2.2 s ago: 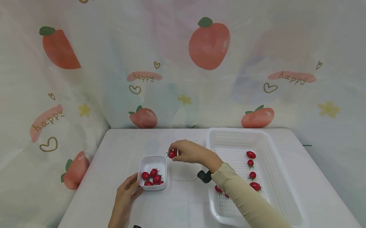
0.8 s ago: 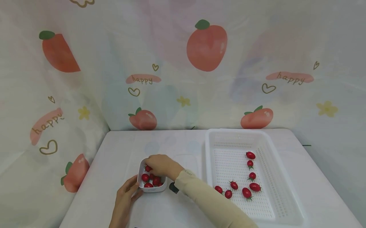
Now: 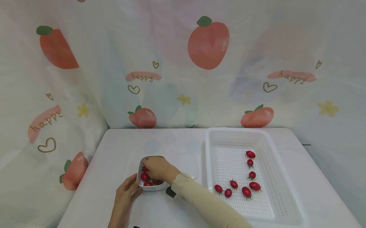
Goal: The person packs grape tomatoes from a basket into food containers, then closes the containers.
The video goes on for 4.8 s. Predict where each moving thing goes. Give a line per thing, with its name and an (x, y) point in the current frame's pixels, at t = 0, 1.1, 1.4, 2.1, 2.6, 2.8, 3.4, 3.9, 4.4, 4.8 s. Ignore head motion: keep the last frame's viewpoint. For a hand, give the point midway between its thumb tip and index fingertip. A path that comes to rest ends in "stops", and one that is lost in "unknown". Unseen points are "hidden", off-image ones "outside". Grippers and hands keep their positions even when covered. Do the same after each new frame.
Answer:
right hand: (153, 169) (155, 166) (157, 166) (169, 166) (183, 165) (190, 166) (215, 169) (221, 176) (222, 181) (222, 186)

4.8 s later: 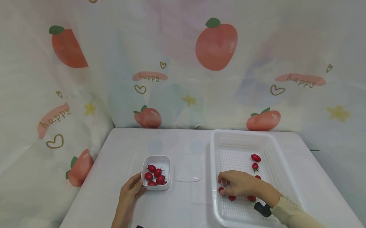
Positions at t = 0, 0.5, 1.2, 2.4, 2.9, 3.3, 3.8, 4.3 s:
red grape tomato: (221, 191) (222, 191) (223, 188) (219, 170) (209, 164) (199, 161) (185, 162) (171, 163)
right hand: (226, 189) (227, 192) (228, 191) (225, 173) (215, 167) (205, 163) (191, 164) (178, 164)

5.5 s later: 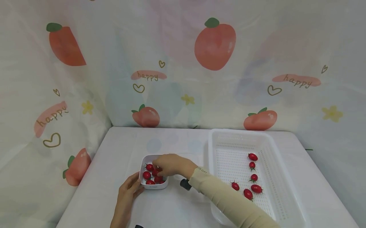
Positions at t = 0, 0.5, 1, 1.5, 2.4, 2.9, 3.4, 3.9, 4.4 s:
right hand: (164, 172) (165, 173) (167, 171) (178, 174) (225, 179) (242, 190) (249, 197) (253, 194) (255, 200)

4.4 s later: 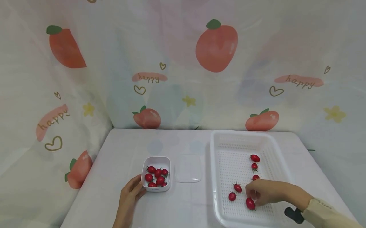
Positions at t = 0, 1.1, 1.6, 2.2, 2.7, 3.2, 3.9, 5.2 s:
red grape tomato: (250, 203) (246, 205) (245, 201) (240, 191) (231, 181) (212, 172) (176, 169) (155, 179)
right hand: (257, 202) (252, 206) (251, 201) (245, 191) (237, 180) (217, 172) (182, 170) (163, 178)

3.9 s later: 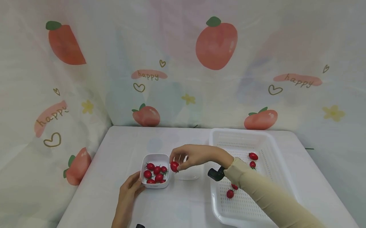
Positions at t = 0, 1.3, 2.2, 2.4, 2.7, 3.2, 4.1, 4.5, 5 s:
red grape tomato: (174, 167) (154, 176) (155, 179) stops
right hand: (181, 167) (162, 175) (163, 173) (164, 172) (168, 169) (179, 166) (217, 146) (237, 145) (247, 148)

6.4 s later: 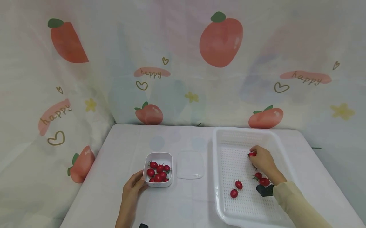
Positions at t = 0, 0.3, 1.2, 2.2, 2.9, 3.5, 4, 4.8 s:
red grape tomato: (253, 154) (252, 153) (248, 148) (216, 146) (183, 150) (165, 162) (158, 168) (155, 171)
right hand: (257, 154) (256, 153) (252, 148) (222, 145) (188, 148) (170, 160) (164, 168) (162, 171)

